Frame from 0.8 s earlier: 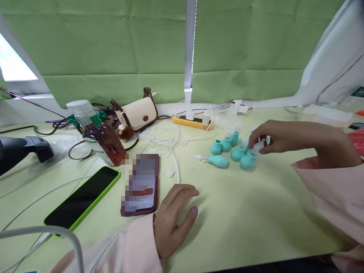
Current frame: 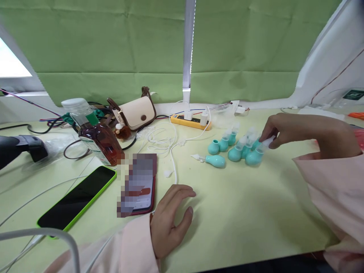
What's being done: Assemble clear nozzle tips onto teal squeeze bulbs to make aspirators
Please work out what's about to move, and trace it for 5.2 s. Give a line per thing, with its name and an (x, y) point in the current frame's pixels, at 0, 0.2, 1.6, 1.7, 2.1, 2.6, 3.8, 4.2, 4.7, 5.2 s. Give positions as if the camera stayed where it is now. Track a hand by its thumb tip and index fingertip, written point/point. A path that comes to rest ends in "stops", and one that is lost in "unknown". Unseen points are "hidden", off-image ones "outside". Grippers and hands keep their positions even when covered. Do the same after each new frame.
clear plastic nozzle tube: hidden hidden hidden hidden hidden hidden (188, 150) (183, 191) (187, 200) (186, 193)
small white valve insert: (182, 143) (182, 143) (182, 143) (182, 143) (182, 143) (182, 143) hidden hidden (174, 158) (194, 183)
left hand: (189, 210)/(198, 198) (188, 209)/(199, 199) (190, 211)/(200, 202) (190, 211)/(201, 203) (190, 211)/(200, 203) (191, 212)/(201, 208) (189, 203)/(194, 199) (188, 195)/(189, 188) (190, 204)/(192, 197) (193, 196)/(191, 189)

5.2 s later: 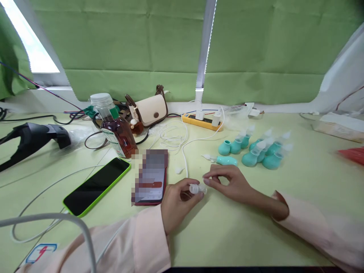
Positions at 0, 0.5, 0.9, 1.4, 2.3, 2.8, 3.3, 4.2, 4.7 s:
clear plastic nozzle tube: (197, 189) (199, 193) (198, 193) (198, 192) (200, 191) (202, 194) (201, 198) (193, 188) (188, 184)
small white valve insert: (206, 180) (209, 185) (208, 189) (207, 189) (208, 192) (211, 194) (211, 199) hidden hidden
left hand: (204, 193)/(201, 186) (206, 199)/(204, 191) (207, 199)/(205, 192) (207, 199)/(206, 195) (207, 199)/(206, 188) (210, 198)/(210, 192) (211, 203)/(209, 197) (205, 192)/(200, 186) (201, 187)/(196, 180)
right hand: (204, 179)/(202, 181) (210, 188)/(204, 186) (211, 194)/(202, 189) (210, 202)/(203, 187) (206, 203)/(203, 188) (209, 210)/(206, 199) (207, 210)/(206, 206) (212, 190)/(207, 179) (220, 159)/(218, 142)

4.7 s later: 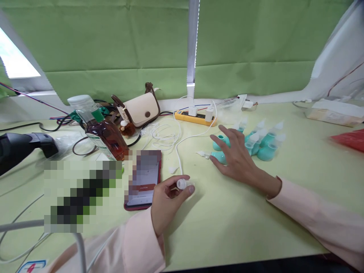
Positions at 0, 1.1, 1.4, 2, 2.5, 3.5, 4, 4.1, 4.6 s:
teal squeeze bulb: (218, 144) (210, 149) (204, 186) (211, 185) (204, 206) (216, 199) (217, 203) (215, 202) (215, 206)
clear plastic nozzle tube: (182, 184) (187, 189) (190, 188) (185, 185) (186, 199) (195, 202) (196, 202) (197, 199) (196, 206)
left hand: (194, 187)/(190, 179) (198, 195)/(192, 183) (200, 194)/(196, 186) (191, 184)/(191, 184) (181, 181)/(180, 201) (198, 203)/(182, 217) (198, 199)/(184, 217) (194, 194)/(188, 215) (192, 195)/(184, 217)
right hand: (213, 156)/(210, 139) (218, 155)/(220, 141) (205, 185)/(201, 162) (202, 191)/(200, 182) (196, 211)/(194, 201) (209, 215)/(206, 203) (212, 206)/(208, 204) (209, 206)/(207, 204) (208, 223)/(208, 213)

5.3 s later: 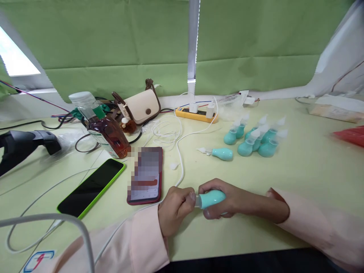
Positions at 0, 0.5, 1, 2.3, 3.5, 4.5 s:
teal squeeze bulb: (212, 199) (205, 196) (191, 202) (187, 207) (186, 199) (197, 189)
clear plastic nozzle tube: (197, 202) (191, 192) (199, 194) (201, 200) (198, 191) (203, 180)
translucent white nozzle tip: (175, 166) (175, 166) (175, 166) (213, 196) (209, 187) (210, 178)
left hand: (197, 192)/(186, 209) (198, 197)/(198, 190) (204, 199)/(204, 200) (205, 204)/(207, 194) (203, 197)/(202, 189) (208, 188)/(206, 173)
right hand: (203, 217)/(203, 203) (203, 216)/(194, 185) (183, 170)/(178, 158) (221, 199)/(212, 201) (210, 190)/(204, 188) (209, 168)/(216, 181)

